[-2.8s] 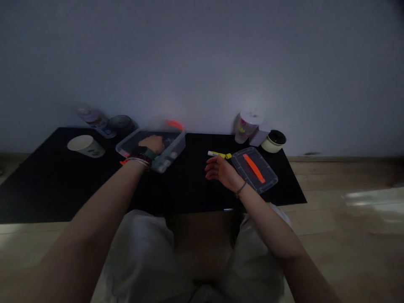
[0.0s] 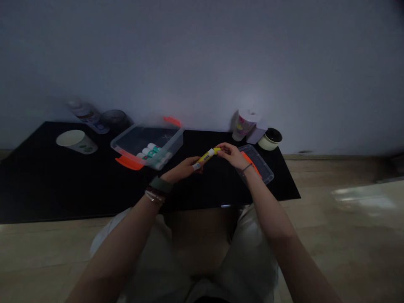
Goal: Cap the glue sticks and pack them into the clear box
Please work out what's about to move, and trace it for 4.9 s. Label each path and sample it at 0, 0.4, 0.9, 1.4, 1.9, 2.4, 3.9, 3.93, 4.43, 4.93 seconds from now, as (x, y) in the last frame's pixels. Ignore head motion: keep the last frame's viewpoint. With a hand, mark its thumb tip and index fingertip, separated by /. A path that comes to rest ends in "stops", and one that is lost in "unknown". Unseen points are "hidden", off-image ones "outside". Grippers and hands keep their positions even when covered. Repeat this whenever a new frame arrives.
clear plastic box with orange latches: (148, 145) (148, 145) (148, 145) (148, 145) (148, 145) (148, 145) (200, 153) (200, 153) (206, 157) (205, 157)
yellow glue stick: (205, 158) (205, 165) (208, 165) (207, 163) (210, 163) (209, 159) (232, 148) (231, 149) (215, 166) hidden
yellow glue stick cap: (217, 151) (212, 160) (214, 159) (212, 158) (214, 158) (214, 154) (242, 135) (240, 136) hidden hidden
left hand: (208, 164)/(205, 166) (208, 167)/(203, 174) (210, 168)/(207, 172) (207, 168)/(204, 166) (210, 167)/(209, 169) (210, 164)/(209, 164) (189, 170)/(195, 166) (189, 171)/(196, 167) (194, 174)/(201, 173) (195, 175)/(202, 172)
right hand: (215, 152)/(215, 149) (209, 155)/(212, 162) (212, 151)/(219, 161) (212, 151)/(214, 162) (213, 148)/(215, 160) (212, 145)/(214, 155) (239, 136)/(243, 128) (236, 138)/(239, 130) (200, 144)/(203, 144) unknown

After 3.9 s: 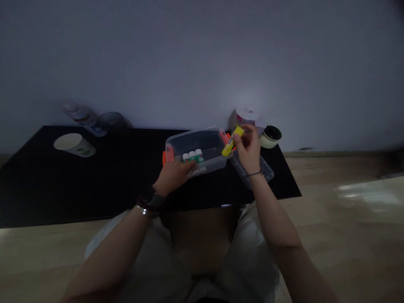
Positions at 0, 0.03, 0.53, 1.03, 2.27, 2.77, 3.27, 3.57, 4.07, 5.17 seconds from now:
clear plastic box with orange latches: (197, 153) (198, 153) (203, 156) (202, 157) (204, 161) stops
clear lid with orange handle: (254, 168) (254, 168) hidden hidden (260, 162) (229, 146) (204, 153) stops
yellow glue stick: (229, 147) (227, 148) (213, 166) hidden (221, 165) stops
yellow glue stick cap: (238, 133) (236, 134) hidden hidden (221, 159) (221, 159) hidden hidden hidden hidden
left hand: (187, 171)/(193, 166) (187, 172)/(193, 167) (192, 175)/(199, 173) (193, 176)/(199, 172) (180, 149)/(180, 142) (174, 144)/(176, 143) (175, 143)/(180, 145) (178, 151)/(178, 144) (177, 149)/(175, 138) (189, 152)/(182, 136)
right hand: (236, 135)/(239, 126) (232, 136)/(235, 128) (197, 143)/(201, 144) unknown

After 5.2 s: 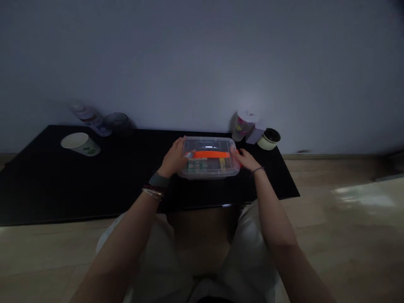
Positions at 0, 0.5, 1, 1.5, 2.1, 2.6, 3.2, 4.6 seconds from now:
clear lid with orange handle: (208, 155) (208, 155) (208, 155) (205, 155) (207, 147) stops
yellow glue stick: (222, 165) (222, 165) (222, 165) (221, 164) (220, 158) stops
right hand: (231, 149)/(235, 152) (231, 152)/(236, 154) (232, 152)/(235, 153) (231, 151)/(234, 152) (229, 150)/(234, 143) (230, 149)/(234, 142) (209, 202)/(208, 203) unknown

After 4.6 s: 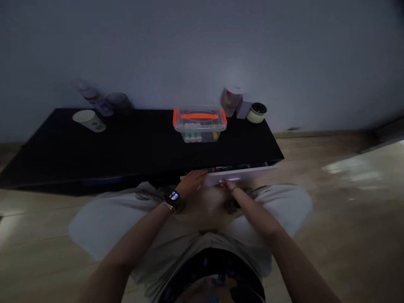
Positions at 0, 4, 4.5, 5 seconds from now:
clear plastic box with orange latches: (199, 127) (213, 199) (209, 185) hidden
clear lid with orange handle: (199, 116) (213, 197) (209, 183) hidden
white drawer: hidden (231, 209) (230, 194) (232, 178)
left hand: (199, 183)/(208, 176) (206, 226)/(211, 219) (204, 202)/(211, 192) (202, 180)/(205, 165)

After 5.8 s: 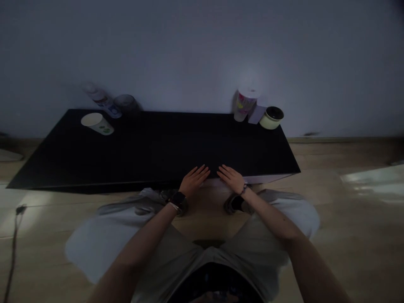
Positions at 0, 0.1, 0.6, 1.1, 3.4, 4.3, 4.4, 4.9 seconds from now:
clear plastic box with orange latches: hidden hidden hidden hidden (213, 182) (217, 197) (217, 196) (222, 171)
clear lid with orange handle: hidden hidden hidden hidden (213, 179) (217, 193) (217, 193) (221, 165)
white drawer: (243, 180) (243, 180) (242, 179) (240, 181) hidden (236, 250) stops
left hand: (202, 179)/(211, 172) (201, 178)/(211, 172) (201, 178)/(210, 172) (204, 191)/(212, 183) unknown
right hand: (221, 179)/(215, 173) (221, 178)/(215, 174) (221, 177)/(216, 173) (225, 201)/(219, 191) unknown

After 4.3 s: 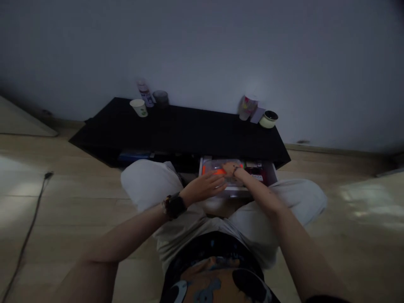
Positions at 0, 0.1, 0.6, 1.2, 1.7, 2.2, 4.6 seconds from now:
clear plastic box with orange latches: (222, 174) (223, 172) (230, 145) (215, 122) (202, 108) (195, 106) (194, 109)
clear lid with orange handle: (222, 171) (223, 169) (230, 140) (214, 116) (202, 103) (195, 100) (193, 104)
left hand: (216, 188)/(226, 188) (219, 185)/(230, 186) (229, 164)/(241, 167) (217, 129)/(223, 123) (202, 115)/(207, 110) (198, 113)/(200, 107) (196, 117)/(198, 112)
right hand: (221, 173)/(223, 169) (222, 171)/(224, 167) (235, 145)/(234, 140) (219, 119)/(217, 115) (248, 103)/(258, 97) (244, 103)/(256, 97) unknown

